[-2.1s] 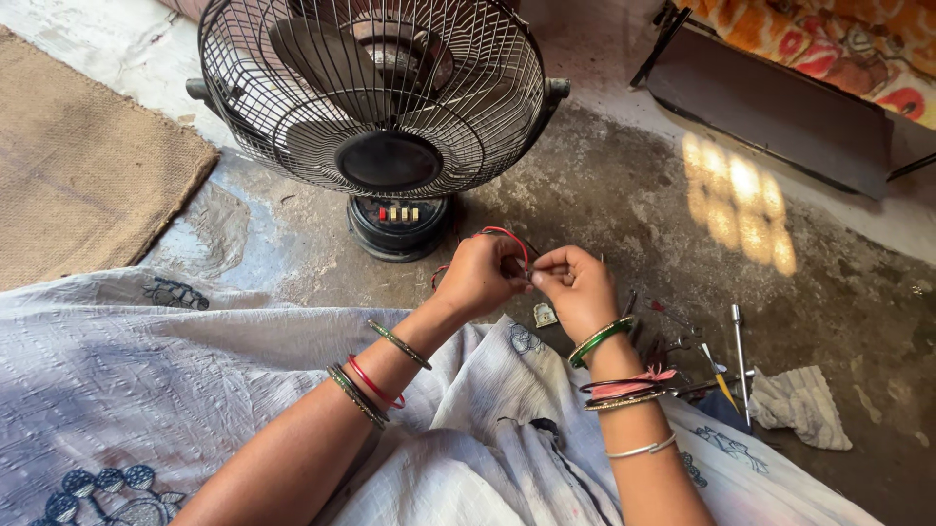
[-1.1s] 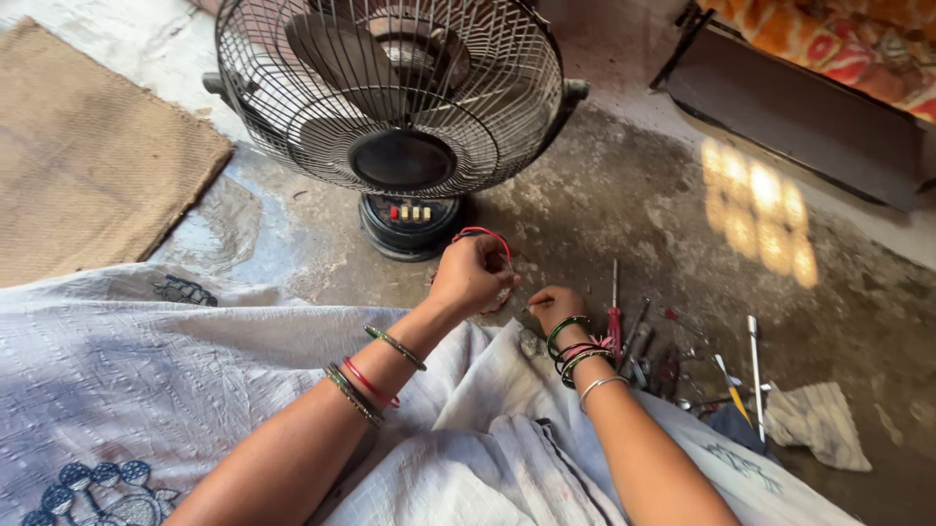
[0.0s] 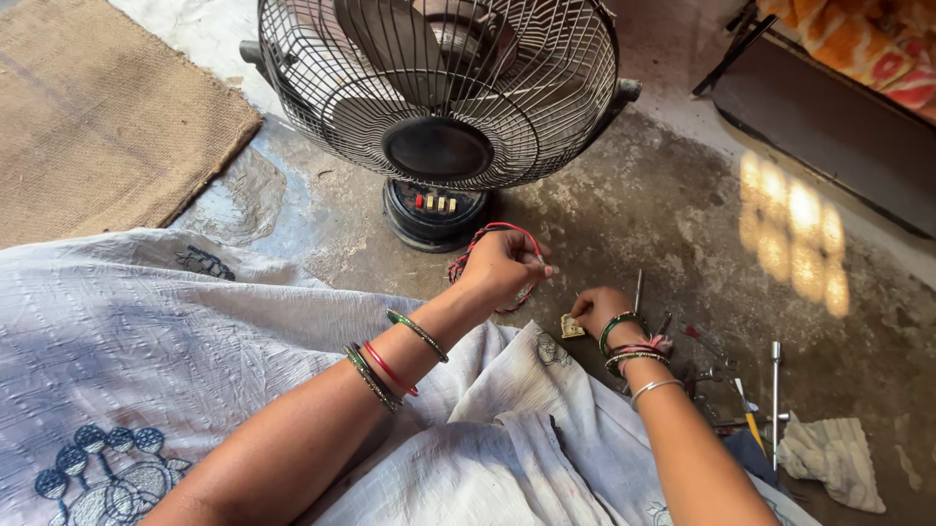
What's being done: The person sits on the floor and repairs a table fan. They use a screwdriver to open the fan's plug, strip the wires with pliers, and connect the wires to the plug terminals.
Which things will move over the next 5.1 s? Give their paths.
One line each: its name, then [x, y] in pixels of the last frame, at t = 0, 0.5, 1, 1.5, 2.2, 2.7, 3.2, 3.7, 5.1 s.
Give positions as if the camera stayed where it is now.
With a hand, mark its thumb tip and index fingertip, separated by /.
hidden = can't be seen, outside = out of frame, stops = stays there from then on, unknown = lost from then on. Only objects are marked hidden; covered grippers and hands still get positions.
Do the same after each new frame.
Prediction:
red and black twisted fan wire: [509, 232] [473, 238] [471, 238] [475, 252] [490, 255] [479, 254] [477, 253] [477, 253] [509, 270]
off-white plug body with terminals: [524, 291] [521, 279] [532, 274] [558, 273] [581, 290] [559, 278] [554, 277] [559, 279] [545, 308]
left hand: [551, 272]/[545, 259] [529, 245]/[538, 254] [519, 233]/[543, 251] [537, 246]/[563, 265] [563, 262]/[586, 279] [548, 246]/[565, 265] [547, 247]/[563, 268] [546, 247]/[562, 267] [526, 227]/[540, 232]
right hand: [578, 321]/[577, 314] [578, 291]/[576, 287] [541, 273]/[545, 268] [576, 270]/[581, 265] [569, 281]/[560, 285] [586, 313]/[579, 308] [583, 310]/[572, 306] [582, 276]/[573, 270] [583, 258]/[576, 250]

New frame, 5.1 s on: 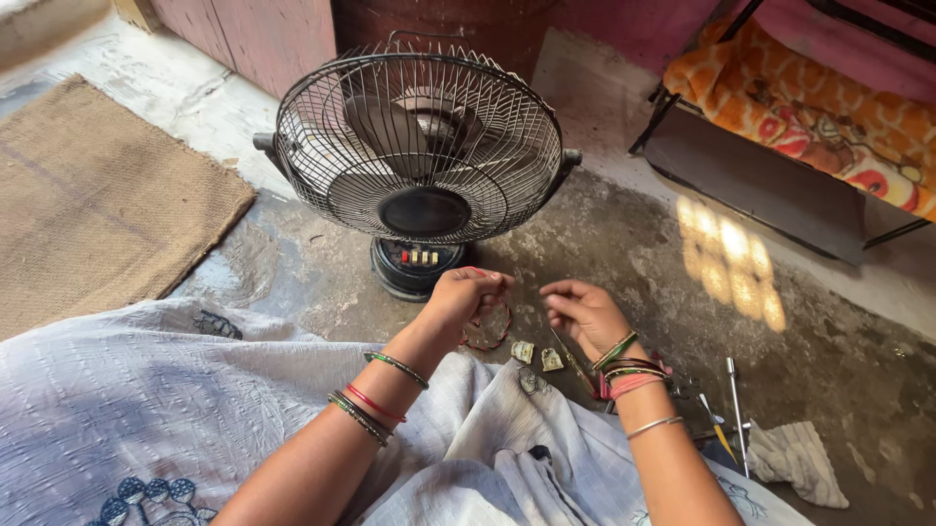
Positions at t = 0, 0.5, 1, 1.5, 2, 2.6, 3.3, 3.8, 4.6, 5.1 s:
red and black twisted fan wire: [488, 316] [498, 317] [491, 300] [501, 313] [504, 308] [505, 316] [505, 314] [512, 303] [519, 315] [509, 315]
pliers with dark brown handles: [658, 403] [658, 403] [658, 403] [658, 403] [658, 403] [658, 403] [658, 403] [701, 346] [557, 348] [550, 343]
left hand: [500, 276]/[512, 280] [516, 301]/[512, 307] [478, 273]/[487, 275] [496, 271]/[508, 287] [489, 280]/[505, 294] [498, 304]/[503, 298] [510, 307]/[514, 295] [515, 295]/[519, 286] [529, 289]/[531, 279] [524, 296]/[522, 288]
right hand: [552, 300]/[545, 294] [524, 299]/[520, 304] [517, 312]/[515, 323] [535, 352]/[529, 347] [530, 347]/[523, 340] [653, 387]/[653, 382] [626, 441]/[659, 433] [666, 373]/[674, 357] [553, 401]/[555, 394] [539, 388]/[547, 386]

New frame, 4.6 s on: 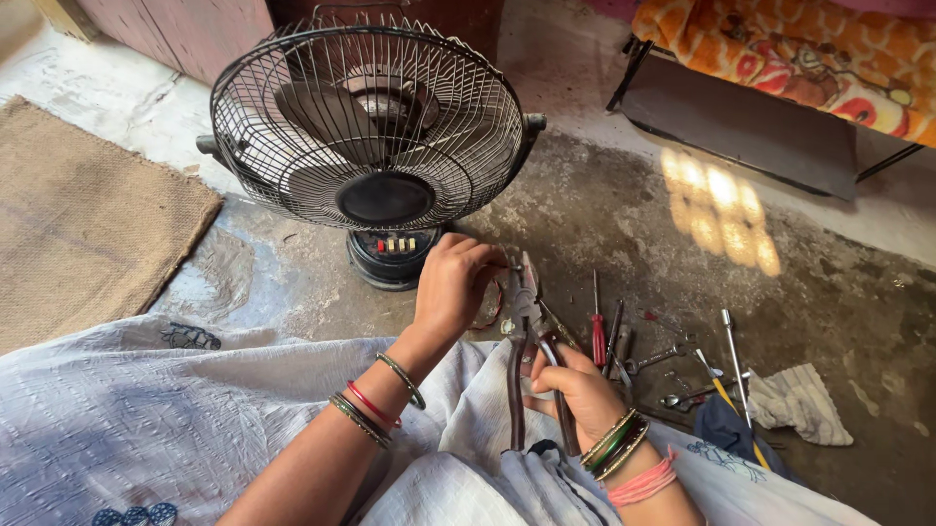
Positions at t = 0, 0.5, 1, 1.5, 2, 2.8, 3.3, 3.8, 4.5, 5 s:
red and black twisted fan wire: [494, 298] [486, 299] [497, 284] [494, 277] [491, 277] [495, 281] [496, 278] [477, 310] [477, 293] [474, 303]
pliers with dark brown handles: [532, 330] [525, 326] [519, 332] [520, 336] [522, 335] [520, 339] [522, 331] [647, 295] [573, 321] [521, 339]
left hand: [502, 270]/[502, 259] [499, 277]/[496, 269] [494, 281]/[502, 274] [492, 286]/[490, 270] [490, 284]/[487, 264] [490, 290]/[491, 269] [490, 288]/[493, 268] [483, 287]/[479, 276] [462, 278]/[460, 270] [477, 293]/[474, 283]
right hand: [539, 382]/[541, 375] [524, 370]/[532, 367] [512, 375]/[519, 368] [513, 371]/[505, 354] [509, 369]/[503, 351] [508, 367]/[510, 357] [516, 368]/[531, 350] [623, 324]/[607, 300] [574, 344]/[558, 328] [525, 374]/[514, 353]

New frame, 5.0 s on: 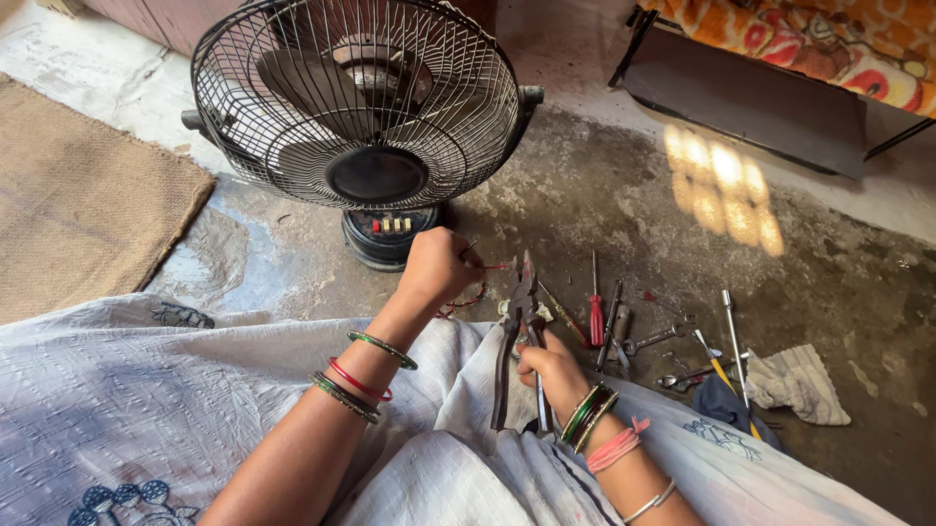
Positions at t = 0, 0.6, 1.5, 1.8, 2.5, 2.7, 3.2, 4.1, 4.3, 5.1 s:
red and black twisted fan wire: [475, 285] [494, 279] [494, 271] [491, 266] [469, 284] [460, 289] [457, 293] [445, 308] [448, 311] [455, 322]
pliers with dark brown handles: [524, 321] [515, 324] [519, 320] [545, 312] [563, 309] [536, 320] [525, 333] [530, 324] [548, 334] [571, 322]
left hand: [479, 275]/[476, 265] [487, 273]/[484, 268] [490, 267]/[480, 265] [488, 257]/[480, 257] [488, 258]/[481, 258] [479, 255]/[475, 255] [478, 263]/[472, 258] [476, 266]/[474, 270] [486, 276]/[480, 288] [502, 291]/[498, 300]
right hand: [526, 358]/[516, 336] [514, 362]/[510, 354] [508, 356]/[509, 343] [528, 343]/[529, 326] [570, 332]/[542, 313] [543, 362]/[521, 325] [529, 373]/[514, 329] [547, 367]/[538, 312] [574, 378]/[548, 325] [602, 355]/[575, 305]

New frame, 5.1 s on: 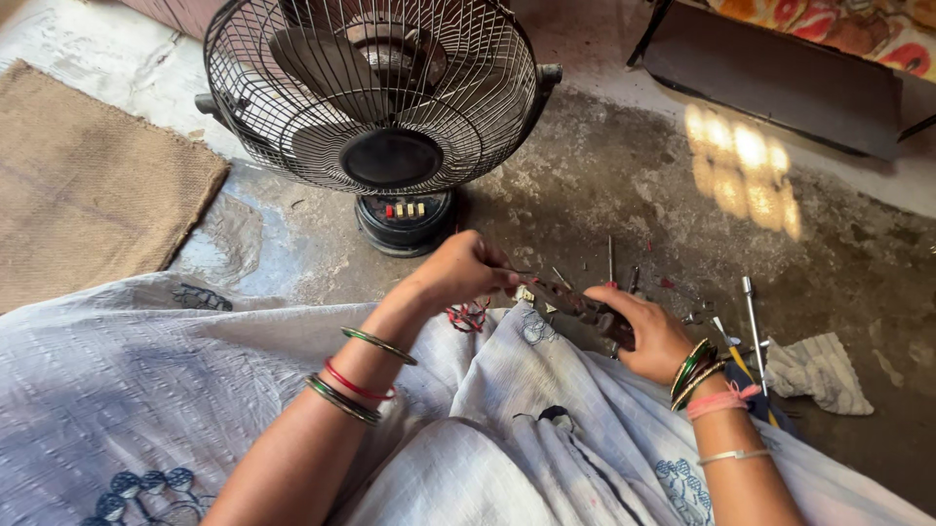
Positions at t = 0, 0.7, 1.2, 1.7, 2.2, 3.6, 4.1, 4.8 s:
red and black twisted fan wire: [469, 310] [473, 300] [470, 293] [490, 294] [489, 295] [485, 293] [480, 300] [467, 287]
pliers with dark brown handles: [588, 310] [559, 328] [537, 335] [555, 357] [556, 362] [549, 354] [549, 355] [577, 391]
left hand: [517, 278]/[514, 288] [513, 252]/[504, 261] [499, 234]/[485, 248] [521, 241]/[508, 251] [520, 246]/[506, 260] [519, 222]/[487, 251] [507, 236]/[498, 242] [475, 229]/[452, 249]
right hand: [620, 343]/[592, 292] [576, 381]/[544, 333] [547, 383]/[526, 346] [560, 403]/[545, 375] [570, 411]/[545, 376] [560, 401]/[534, 361] [557, 405]/[549, 361] [611, 448]/[569, 381]

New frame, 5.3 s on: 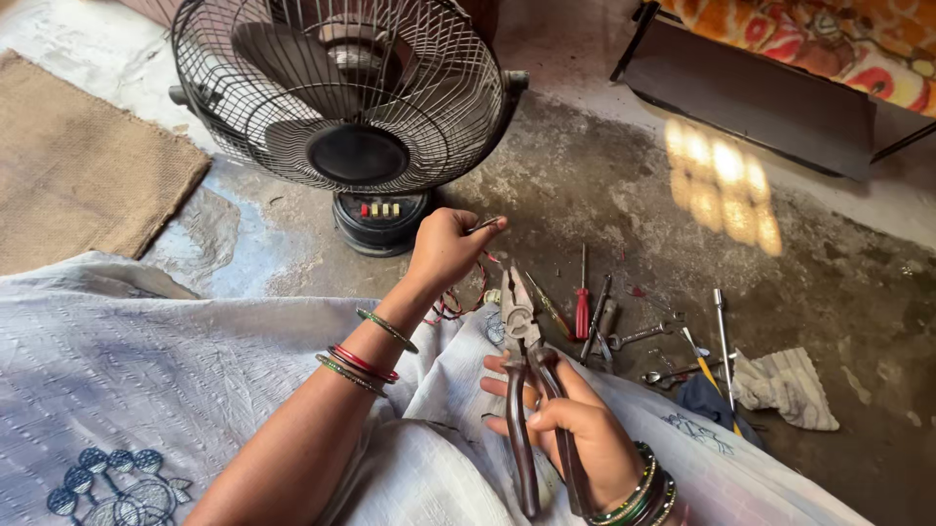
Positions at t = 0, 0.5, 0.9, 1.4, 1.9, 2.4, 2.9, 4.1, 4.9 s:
red and black twisted fan wire: [465, 292] [457, 302] [454, 303] [451, 306] [399, 281] [434, 310] [431, 291] [492, 279] [536, 280]
pliers with dark brown handles: [529, 362] [512, 360] [506, 357] [503, 366] [487, 376] [492, 374] [493, 398] [596, 337] [596, 337]
left hand: [503, 224]/[478, 248] [506, 231]/[473, 254] [504, 238]/[479, 252] [498, 241]/[479, 253] [488, 241]/[472, 258] [486, 231]/[471, 249] [461, 209]/[446, 224] [532, 241]/[526, 239] [567, 253]/[564, 257]
right hand: [545, 420]/[512, 351] [534, 408]/[508, 340] [521, 403]/[496, 346] [511, 406]/[496, 349] [505, 422]/[483, 358] [496, 408]/[489, 368] [506, 431]/[486, 378] [586, 277]/[588, 267] [587, 262]/[592, 249]

